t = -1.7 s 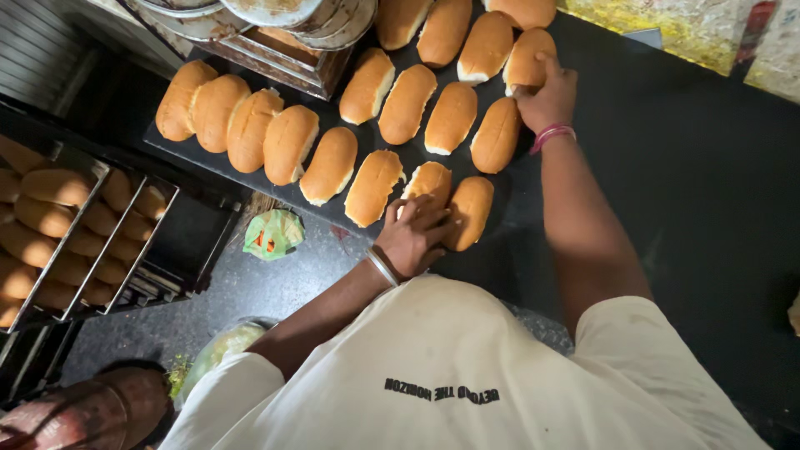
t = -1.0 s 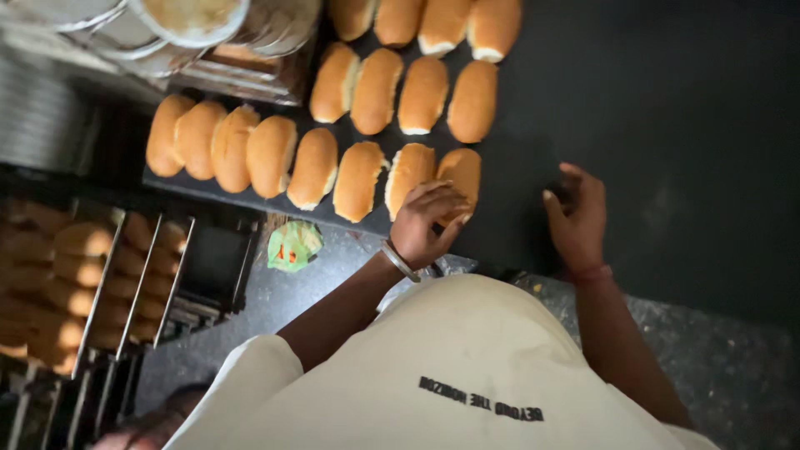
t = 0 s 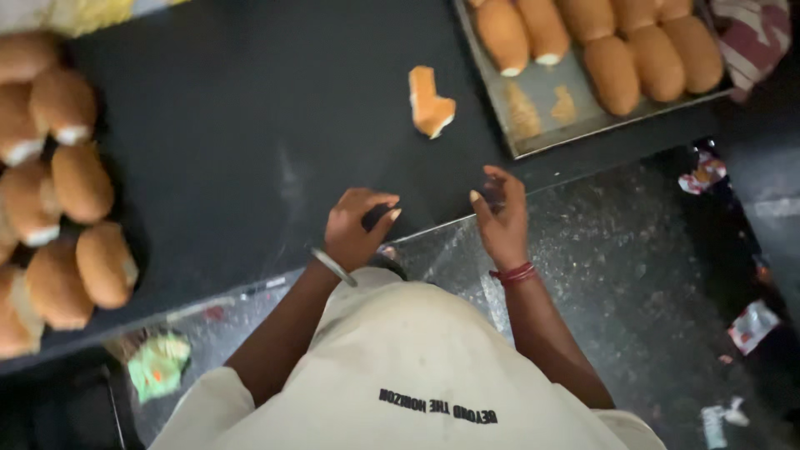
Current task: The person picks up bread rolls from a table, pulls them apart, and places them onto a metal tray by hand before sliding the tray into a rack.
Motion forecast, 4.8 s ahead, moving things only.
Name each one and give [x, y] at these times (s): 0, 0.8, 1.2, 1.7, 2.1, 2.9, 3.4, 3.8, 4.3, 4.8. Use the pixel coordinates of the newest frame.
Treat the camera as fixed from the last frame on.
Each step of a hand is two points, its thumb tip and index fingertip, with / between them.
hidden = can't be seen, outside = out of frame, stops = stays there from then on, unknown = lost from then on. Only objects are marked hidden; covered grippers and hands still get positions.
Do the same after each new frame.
golden bread roll: [611, 75] [611, 75] [614, 66] [554, 66] [390, 185] [201, 287] [180, 270] [170, 286] [186, 266] [193, 266]
golden bread roll: [656, 63] [656, 63] [668, 50] [606, 68] [459, 144] [286, 254] [277, 245] [227, 217] [189, 189] [183, 191]
left hand: [396, 214]/[394, 200] [526, 170]/[525, 152] [602, 116]/[572, 80] [566, 112]/[541, 82] [406, 205]/[396, 198] [212, 300]/[218, 289] [196, 295]/[194, 290] [231, 310]/[188, 285] [231, 305]/[215, 264] [236, 304]/[217, 263]
right hand: [473, 196]/[488, 169] [635, 125]/[676, 88] [639, 79]/[683, 42] [598, 83]/[611, 50] [468, 141]/[468, 113] [299, 243]/[299, 216] [291, 235]/[287, 208] [244, 218]/[258, 173] [198, 187]/[208, 149] [194, 182]/[204, 153]

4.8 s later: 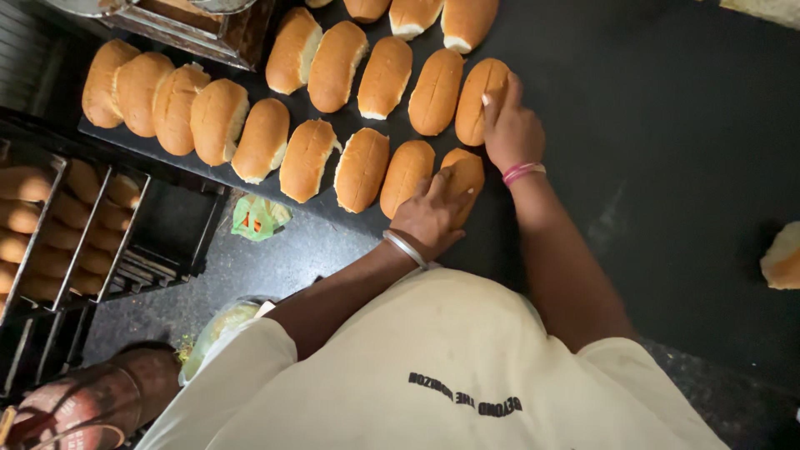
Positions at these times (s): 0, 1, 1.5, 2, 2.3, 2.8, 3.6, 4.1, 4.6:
golden bread roll: [461, 183] [393, 163] stops
golden bread roll: [481, 101] [415, 77] stops
golden bread roll: outside outside outside outside outside outside [537, 265] [471, 241] [433, 183]
golden bread roll: outside outside outside outside outside outside [594, 250] [510, 148] [445, 0]
left hand: [461, 237]/[472, 190] [595, 258]/[595, 207] [739, 336]/[750, 302] outside outside outside [534, 305]/[515, 244] [474, 280]/[449, 222] [439, 230]/[414, 169]
right hand: [484, 96]/[510, 72] [675, 280]/[685, 259] outside outside outside outside [580, 290]/[583, 218] [498, 181]/[538, 118] [425, 19]/outside

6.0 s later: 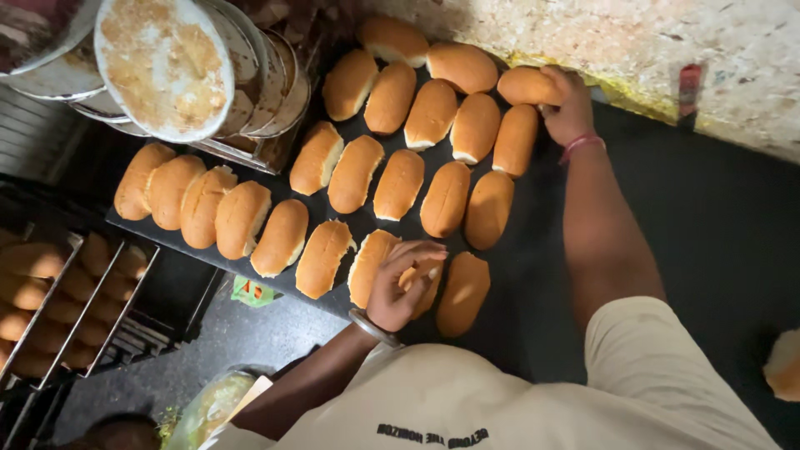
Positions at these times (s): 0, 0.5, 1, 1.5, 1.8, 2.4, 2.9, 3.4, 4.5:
golden bread roll: [531, 86] [499, 97] [499, 97] [499, 97] [499, 97] hidden hidden hidden hidden
left hand: [429, 274]/[442, 255] [451, 268]/[454, 247] [599, 354]/[610, 315] [697, 416]/[705, 372] [743, 421]/[755, 379] outside outside outside outside
right hand: [539, 103]/[542, 67] [525, 197]/[537, 179] [631, 355]/[646, 343] outside/[786, 446] outside outside outside outside outside

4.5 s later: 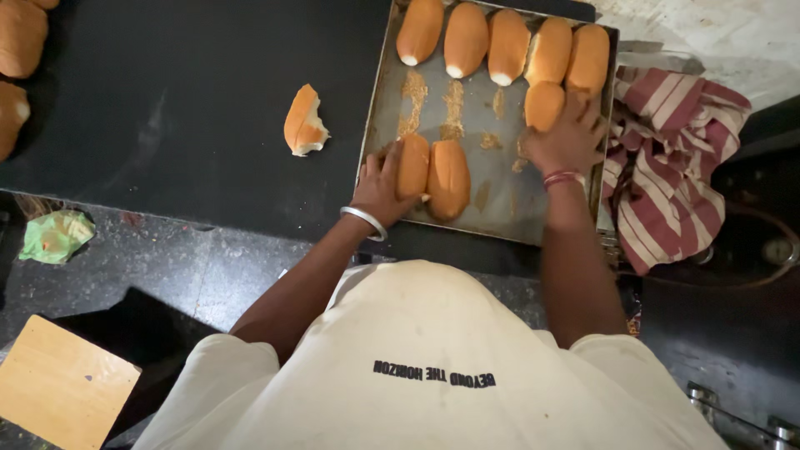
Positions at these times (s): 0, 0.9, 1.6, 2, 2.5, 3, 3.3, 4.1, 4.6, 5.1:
golden bread roll: [412, 166] [405, 184] [400, 188] [402, 188] [397, 185] [398, 189] [368, 194] [169, 214] [137, 203] [152, 162]
golden bread roll: [449, 179] [444, 187] [434, 196] [433, 195] [428, 194] [430, 192] [408, 192] [221, 207] [178, 196] [183, 173]
golden bread roll: [544, 106] [486, 184] [474, 202] [469, 206] [465, 203] [465, 202] [445, 199] [230, 213] [173, 197] [177, 170]
golden bread roll: [579, 119] [520, 193] [514, 208] [509, 211] [507, 209] [510, 204] [498, 200] [369, 207] [337, 197] [332, 178]
left hand: [421, 201]/[396, 138] [409, 183]/[395, 158] [411, 192]/[413, 174] [398, 187]/[421, 174] [392, 176]/[419, 177] [393, 190]/[419, 185] [361, 205]/[389, 188] [125, 222]/[191, 202] [90, 205]/[151, 191] [121, 157]/[150, 157]
right hand: [525, 129]/[577, 88] [519, 185]/[556, 159] [515, 189]/[527, 172] [511, 202]/[496, 176] [519, 200]/[505, 173] [519, 194]/[500, 181] [511, 195]/[491, 181] [337, 200]/[321, 187] [288, 182]/[273, 174] [273, 156]/[271, 152]

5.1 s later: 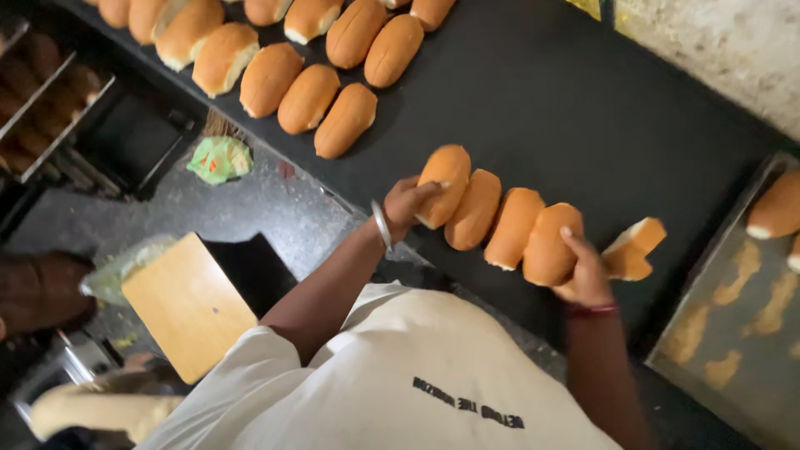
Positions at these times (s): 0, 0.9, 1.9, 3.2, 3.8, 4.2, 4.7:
golden bread roll: [442, 185] [480, 50] [486, 43] stops
golden bread roll: [474, 210] [447, 103] stops
golden bread roll: [514, 228] [487, 222] [487, 222] [524, 269] [409, 183] [405, 165] [405, 165]
golden bread roll: [552, 244] [580, 297] [580, 297] [580, 297] [580, 297] [580, 297] [556, 269]
left hand: [442, 182]/[448, 183] [400, 165]/[414, 158] [395, 170]/[409, 168] [402, 202]/[410, 187] [392, 233]/[405, 185] [400, 232]/[395, 198] [438, 216]/[450, 168]
right hand: [568, 231]/[552, 219] [476, 66]/[506, 24] [428, 241]/[448, 204] [497, 243]/[547, 228] [404, 200]/[430, 162] [450, 208]/[468, 184] [538, 278]/[592, 248]

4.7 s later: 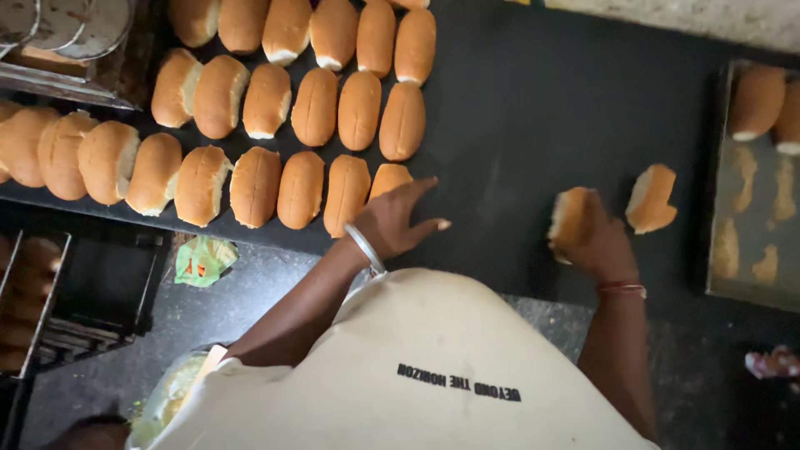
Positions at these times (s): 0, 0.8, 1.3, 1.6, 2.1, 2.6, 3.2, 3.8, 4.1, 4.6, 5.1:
golden bread roll: [572, 222] outside outside outside outside outside outside outside outside outside hidden
torn, partly eaten bread roll: [651, 200] [651, 200] [651, 200] [651, 200] [651, 200] [624, 183] [533, 224] [581, 180] [584, 188] [564, 173] [558, 163]
small torn piece of bread: hidden hidden hidden hidden hidden hidden hidden [713, 220] outside hidden hidden
left hand: [443, 226]/[433, 176] [364, 209]/[348, 163] [378, 192]/[365, 143] [424, 198]/[419, 143] [509, 226]/[504, 172] [549, 248]/[544, 214] [552, 238]/[550, 224] [584, 194]/[580, 190] [581, 192]/[574, 174] [559, 181]/[539, 158] [504, 217]/[476, 190]
right hand: [561, 239]/[598, 188] [483, 9]/outside [498, 12]/outside [510, 57]/[559, 13] [731, 182]/[764, 166] [628, 207]/[677, 167] [582, 244]/[576, 226] [749, 239]/[744, 209] outside outside [666, 33]/outside

